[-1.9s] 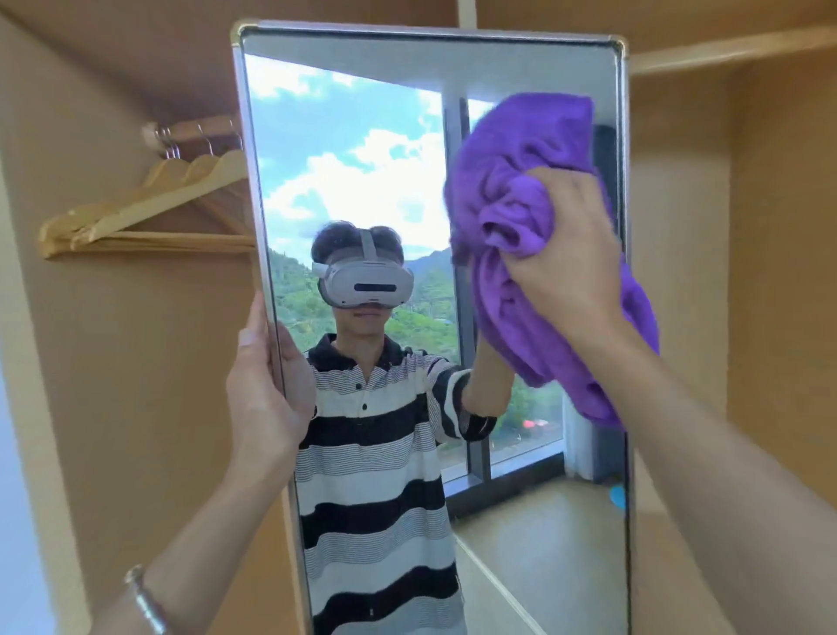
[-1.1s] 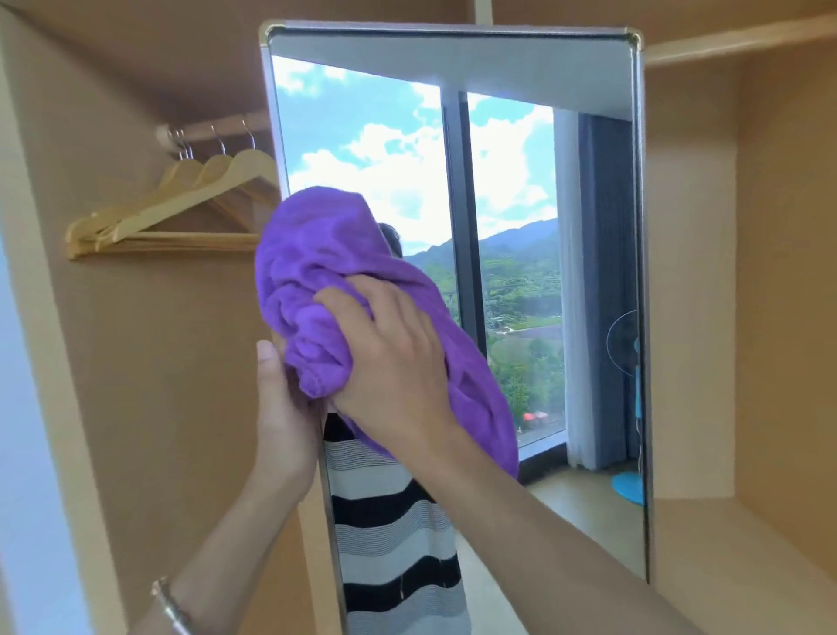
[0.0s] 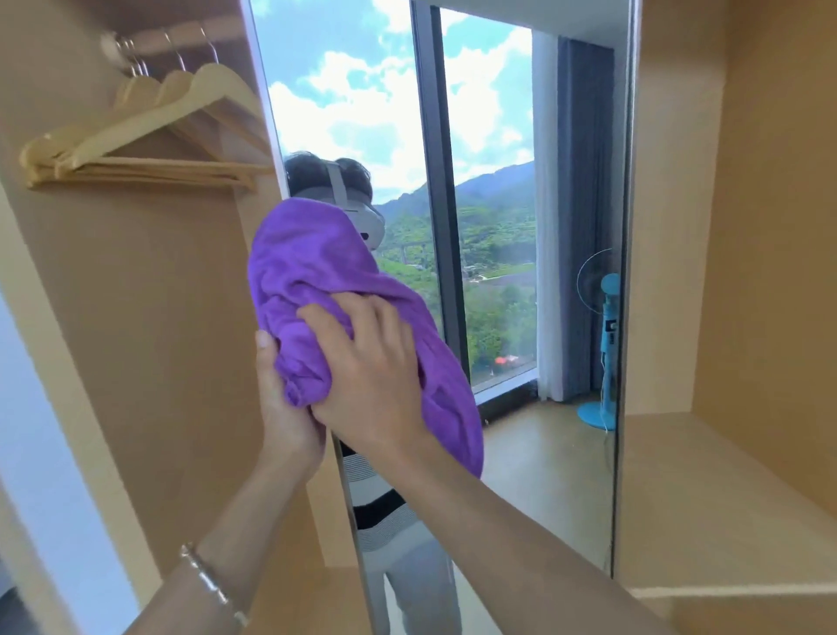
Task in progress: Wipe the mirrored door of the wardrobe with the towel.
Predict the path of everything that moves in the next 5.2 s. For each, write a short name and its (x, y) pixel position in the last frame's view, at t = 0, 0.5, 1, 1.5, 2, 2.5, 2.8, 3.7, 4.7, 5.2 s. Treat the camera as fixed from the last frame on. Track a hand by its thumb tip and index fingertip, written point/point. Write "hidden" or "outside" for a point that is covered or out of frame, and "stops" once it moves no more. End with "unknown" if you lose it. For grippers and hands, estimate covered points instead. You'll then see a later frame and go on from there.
purple towel: (351, 321) (612, 309) (440, 397) (428, 403) (627, 369) (497, 410) (400, 458) (603, 287) (550, 225) (453, 33)
mirrored wardrobe door: (464, 321) (464, 319) (462, 321) (466, 321) (471, 326) (466, 337) (472, 335) (486, 344) (488, 308) (482, 310)
left hand: (277, 324)/(342, 308) (302, 349)/(312, 314) (306, 397)/(333, 365) (306, 410)/(348, 387) (329, 412)/(344, 406) (329, 421)/(347, 405) (320, 435)/(397, 428) (299, 304)/(298, 298) (271, 146)/(262, 126) (273, 146)/(269, 123)
right hand: (303, 351)/(309, 315) (586, 317)/(606, 278) (397, 434)/(413, 386) (400, 438)/(405, 395) (606, 394)/(621, 345) (451, 440)/(471, 405) (359, 492)/(361, 456) (569, 286)/(577, 247) (510, 259)/(504, 209) outside

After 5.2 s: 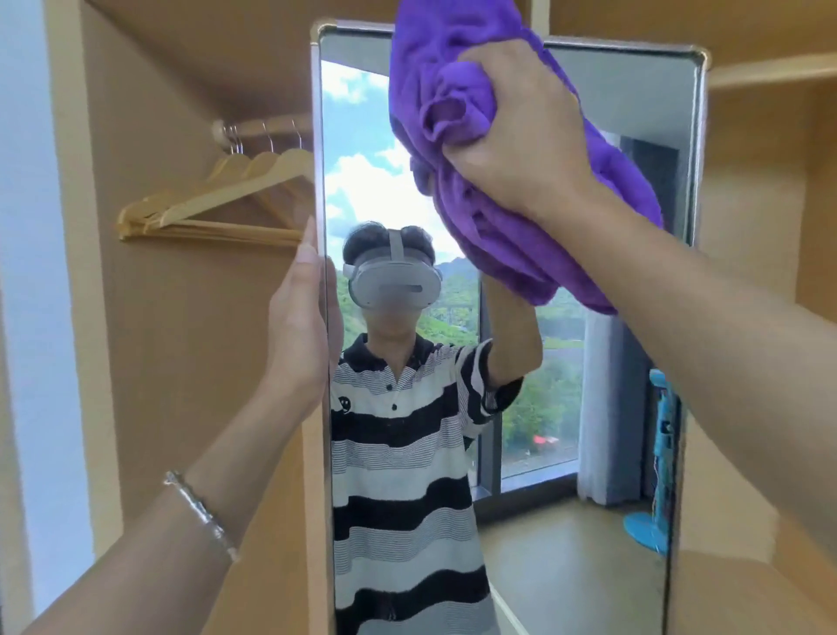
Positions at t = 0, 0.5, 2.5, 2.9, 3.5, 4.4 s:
purple towel: (504, 151) (429, 376) (598, 256) (656, 235) (559, 403) (509, 209)
left hand: (315, 240)/(320, 215) (299, 247)/(336, 224) unknown
right hand: (447, 115)/(458, 73) (373, 412)/(373, 368) (551, 263)/(560, 205) (617, 229)/(630, 186) (487, 418)/(517, 360) (443, 246)/(465, 170)

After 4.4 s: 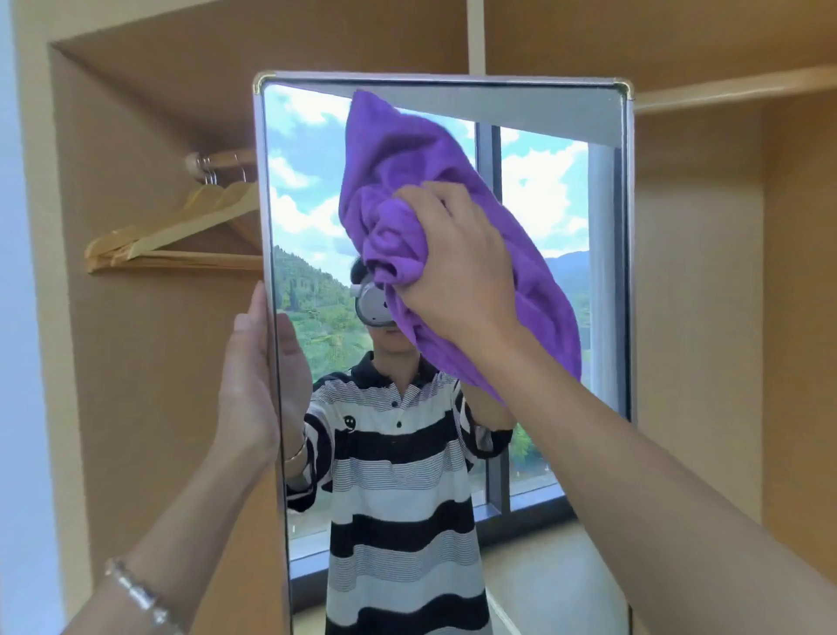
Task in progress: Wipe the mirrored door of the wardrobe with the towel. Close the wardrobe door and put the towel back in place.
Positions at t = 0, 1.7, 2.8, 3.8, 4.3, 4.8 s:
purple towel: (445, 236) (580, 382) (582, 362) outside outside outside
mirrored wardrobe door: (454, 458) (460, 479) (440, 487) (668, 504) stops
left hand: (245, 317)/(267, 288) (275, 308)/(276, 295) (332, 317)/(318, 249) outside (808, 498)/(764, 443) (714, 589)/(677, 542)
right hand: (384, 273)/(400, 201) (527, 409)/(544, 337) (547, 382)/(566, 310) outside outside outside/(767, 617)

